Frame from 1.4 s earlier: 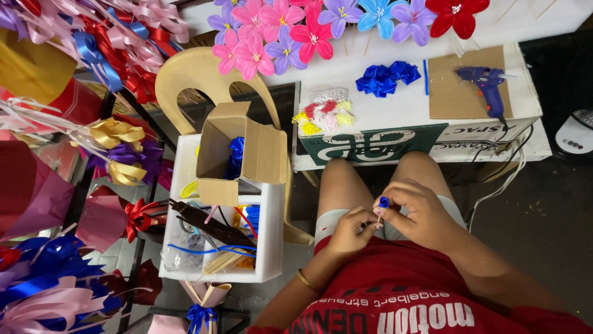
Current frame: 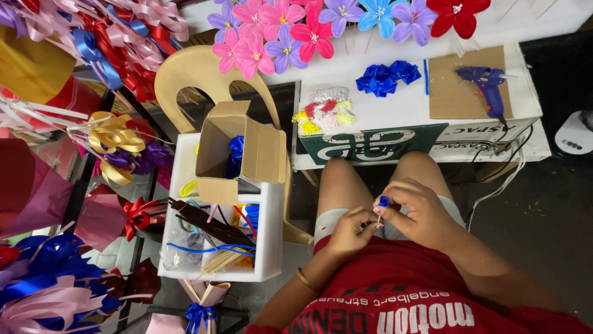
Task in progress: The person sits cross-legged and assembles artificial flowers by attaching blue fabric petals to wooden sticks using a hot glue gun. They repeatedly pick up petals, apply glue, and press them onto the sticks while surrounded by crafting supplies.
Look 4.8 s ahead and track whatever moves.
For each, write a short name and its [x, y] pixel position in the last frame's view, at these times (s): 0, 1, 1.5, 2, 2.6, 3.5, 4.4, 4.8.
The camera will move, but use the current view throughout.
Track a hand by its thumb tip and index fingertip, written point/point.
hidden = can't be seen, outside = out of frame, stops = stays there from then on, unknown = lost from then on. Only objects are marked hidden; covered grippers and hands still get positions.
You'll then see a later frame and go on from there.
wooden stick with blue fabric bud: [383, 203] [384, 202] [383, 203] [382, 205] [381, 206] [382, 208] [365, 190] [372, 193]
left hand: [382, 224]/[380, 222] [381, 225]/[380, 222] [382, 224]/[380, 222] [382, 225]/[380, 222] [382, 225]/[381, 225] [381, 228]/[381, 228] [359, 202]/[364, 198] [365, 206]/[369, 191]
right hand: [373, 204]/[382, 212] [374, 203]/[381, 211] [373, 204]/[382, 211] [373, 207]/[383, 213] [372, 212]/[379, 211] [371, 216]/[391, 214] [384, 193]/[377, 195] [374, 205]/[371, 201]

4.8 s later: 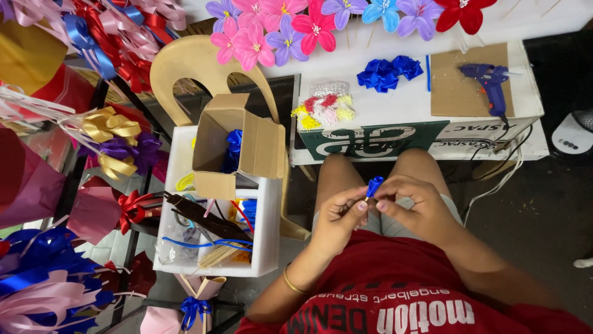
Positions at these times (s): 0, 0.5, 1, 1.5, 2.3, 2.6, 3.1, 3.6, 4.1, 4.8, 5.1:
wooden stick with blue fabric bud: [372, 189] [379, 193] [378, 200] [353, 188] [329, 189] [328, 191] [347, 193] [329, 184] [310, 174] [312, 179] [314, 179]
blue satin petal: hidden hidden hidden hidden hidden [416, 86] [377, 196] [359, 186] [343, 170] stops
blue hot glue gun: [490, 79] [490, 79] [490, 79] [490, 79] [490, 79] [490, 79] [490, 79] [490, 79] [474, 84] [411, 196] [409, 195]
left hand: [365, 203]/[369, 187] [371, 207]/[373, 191] [370, 210]/[372, 196] [344, 194]/[350, 187] [343, 194]/[343, 187] [343, 189]/[342, 185] [365, 197]/[365, 194] [349, 188]/[347, 185] [331, 176]/[335, 174] [334, 181]/[332, 172] [334, 181]/[333, 172]
right hand: [375, 202]/[372, 197] [374, 204]/[372, 200] [371, 206]/[376, 209] [392, 133]/[394, 135] [375, 86]/[384, 79] [416, 86]/[416, 83] [388, 197]/[391, 189] [450, 151]/[450, 143] [460, 90]/[472, 92] [403, 209]/[411, 205] [401, 210]/[408, 202]

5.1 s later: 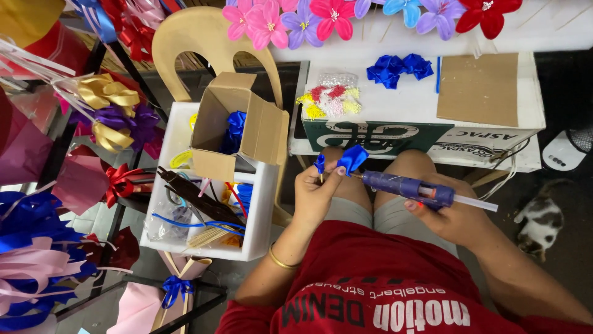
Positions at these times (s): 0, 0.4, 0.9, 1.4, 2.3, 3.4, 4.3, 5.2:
wooden stick with blue fabric bud: [321, 166] [321, 166] [322, 166] [321, 163] [360, 166] [375, 180] [379, 188] [380, 188]
blue satin petal: [352, 160] [354, 160] [354, 161] [356, 166] [388, 184] [411, 183] [397, 184] [396, 183]
blue hot glue gun: [419, 190] [419, 189] [425, 186] [431, 162] [500, 87] stops
left hand: [341, 170]/[340, 161] [343, 171]/[342, 161] [343, 172]/[343, 162] [343, 174]/[344, 169] [374, 187]/[377, 184] [365, 188]/[375, 186] [372, 196]/[377, 183] [372, 195]/[376, 185]
right hand: [407, 204]/[415, 197] [410, 204]/[413, 195] [415, 199]/[420, 186] [423, 178]/[429, 165] [462, 143]/[463, 147] [422, 185]/[427, 184] [403, 183]/[407, 184] [402, 179]/[398, 176]

